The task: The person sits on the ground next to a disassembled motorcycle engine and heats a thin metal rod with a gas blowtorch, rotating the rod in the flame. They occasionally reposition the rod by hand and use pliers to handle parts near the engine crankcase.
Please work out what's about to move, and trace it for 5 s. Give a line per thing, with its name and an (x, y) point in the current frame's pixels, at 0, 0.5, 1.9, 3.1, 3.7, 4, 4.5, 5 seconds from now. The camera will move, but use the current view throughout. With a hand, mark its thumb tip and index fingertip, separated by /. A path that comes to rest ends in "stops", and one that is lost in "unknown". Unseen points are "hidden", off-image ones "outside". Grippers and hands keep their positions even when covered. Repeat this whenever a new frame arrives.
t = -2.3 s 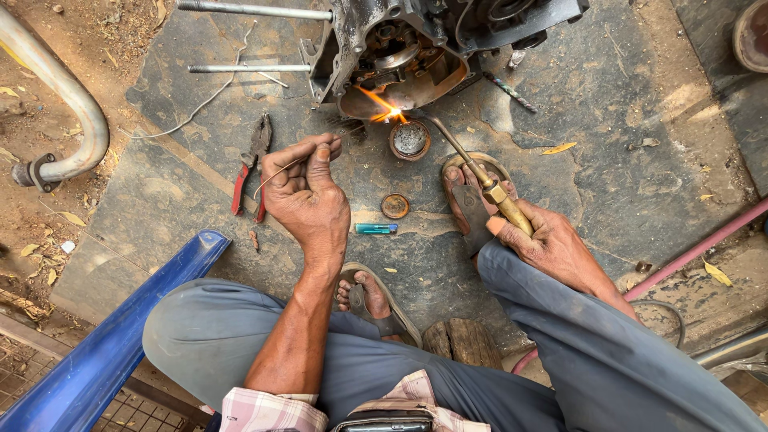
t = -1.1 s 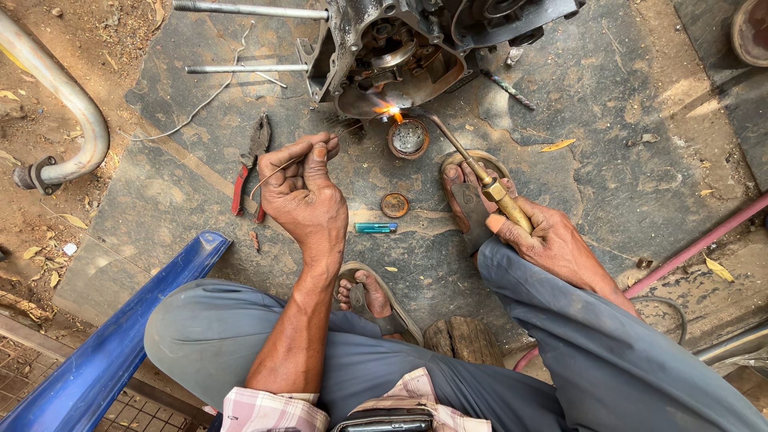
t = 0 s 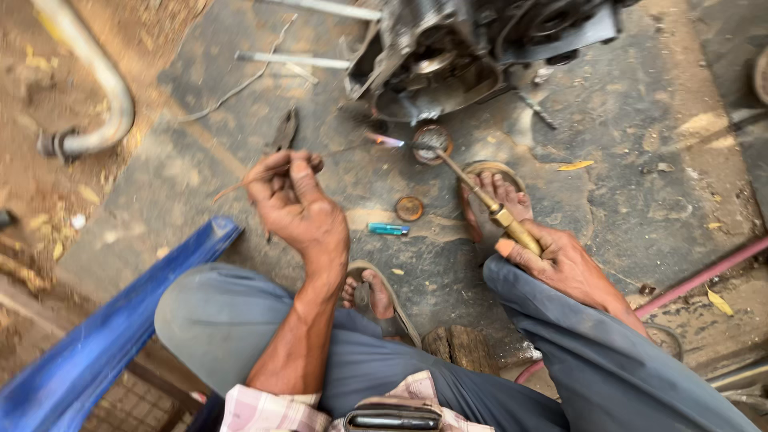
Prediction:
brass gas blowtorch: (497, 212) (489, 211) (486, 212) (530, 198) stops
long thin brown filler rod: (288, 166) (294, 164) (295, 165) (369, 152) stops
left hand: (299, 164)/(285, 158) (306, 160)/(292, 157) (307, 158)/(293, 155) (381, 151)/(367, 147) stops
right hand: (503, 251)/(504, 242) (494, 247)/(507, 249) (491, 247)/(498, 247) (525, 234)/(536, 245) stops

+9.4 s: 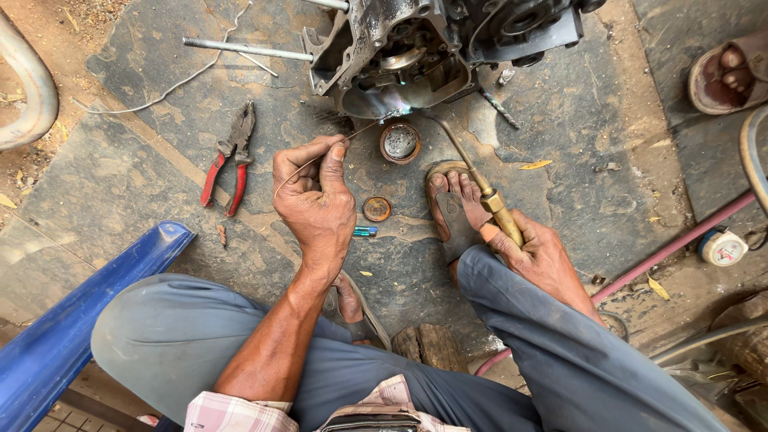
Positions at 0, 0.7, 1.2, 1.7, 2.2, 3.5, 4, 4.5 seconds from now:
right hand: (486, 234)/(501, 244) (482, 234)/(494, 240) (481, 232)/(492, 240) stops

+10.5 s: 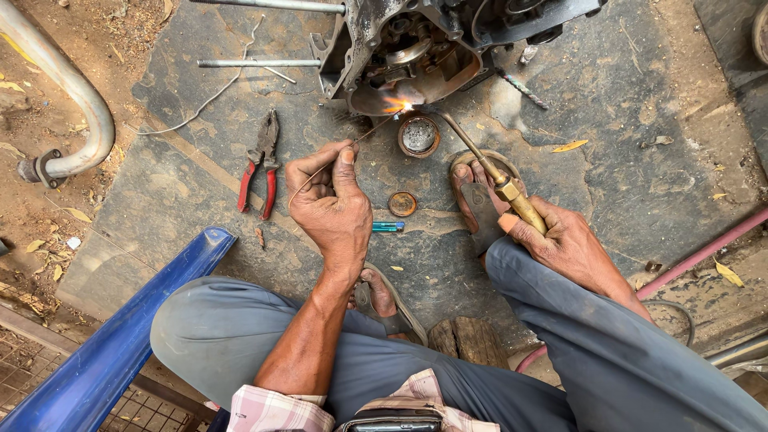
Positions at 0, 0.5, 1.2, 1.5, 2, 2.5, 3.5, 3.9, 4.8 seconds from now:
brass gas blowtorch: (503, 186) (502, 187) (511, 189) (525, 212) (496, 216) (494, 217) (568, 204) (608, 196) (722, 183)
long thin brown filler rod: (341, 154) (339, 154) (329, 158) (323, 181) (308, 188) (310, 187) (351, 202) (367, 208) (367, 208)
red-handled pliers: (262, 161) (262, 161) (262, 161) (262, 161) (262, 161) (262, 161) (266, 162) (295, 170) (324, 153)
left hand: (347, 152)/(333, 153) (346, 155)/(333, 155) (334, 160)/(320, 161) (312, 186)/(296, 181) (314, 185)/(301, 183) (316, 186)/(303, 182) (296, 177)/(243, 179) (303, 172)/(307, 183) (361, 175)/(359, 131)
right hand: (503, 221)/(517, 226) (503, 223)/(515, 226) (511, 225)/(523, 231) (526, 247)/(537, 255) (504, 250)/(511, 245) (503, 254)/(512, 251) (565, 245)/(560, 230) (593, 244)/(586, 228) (663, 232)/(653, 214)

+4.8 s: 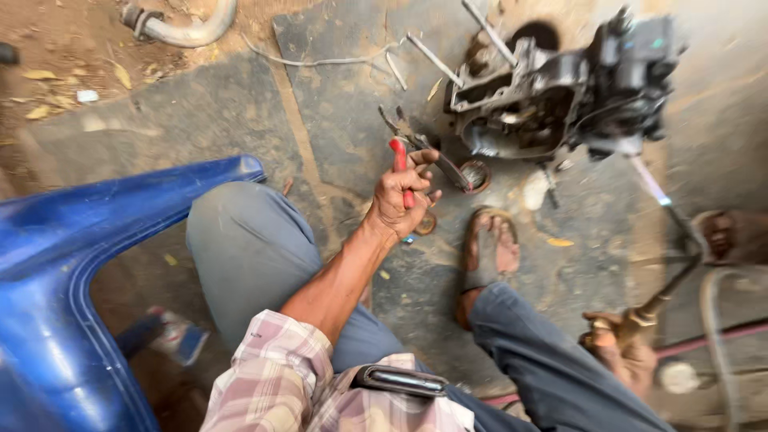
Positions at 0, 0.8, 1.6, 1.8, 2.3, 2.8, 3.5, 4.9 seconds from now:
brass gas blowtorch: (648, 310) outside outside outside (555, 264) (527, 249) (520, 248) (521, 247)
red-handled pliers: (410, 146) (399, 139) (396, 131) (360, 140) (403, 186) (423, 169) stops
short silver metal rod: (396, 71) (396, 71) (400, 70) (418, 93) (466, 155) (468, 147) (454, 151) (457, 153)
left hand: (427, 178)/(439, 147) (433, 158)/(448, 105) (429, 123)/(424, 116) (385, 144)/(389, 162) (356, 219)/(385, 163) (384, 198)/(410, 154) (379, 203)/(407, 158) (380, 207)/(408, 160)
right hand: (600, 330)/(595, 317) outside outside outside/(765, 326) (539, 306)/(538, 312) (513, 288)/(516, 294) (506, 288)/(508, 295) (513, 278)/(510, 287)

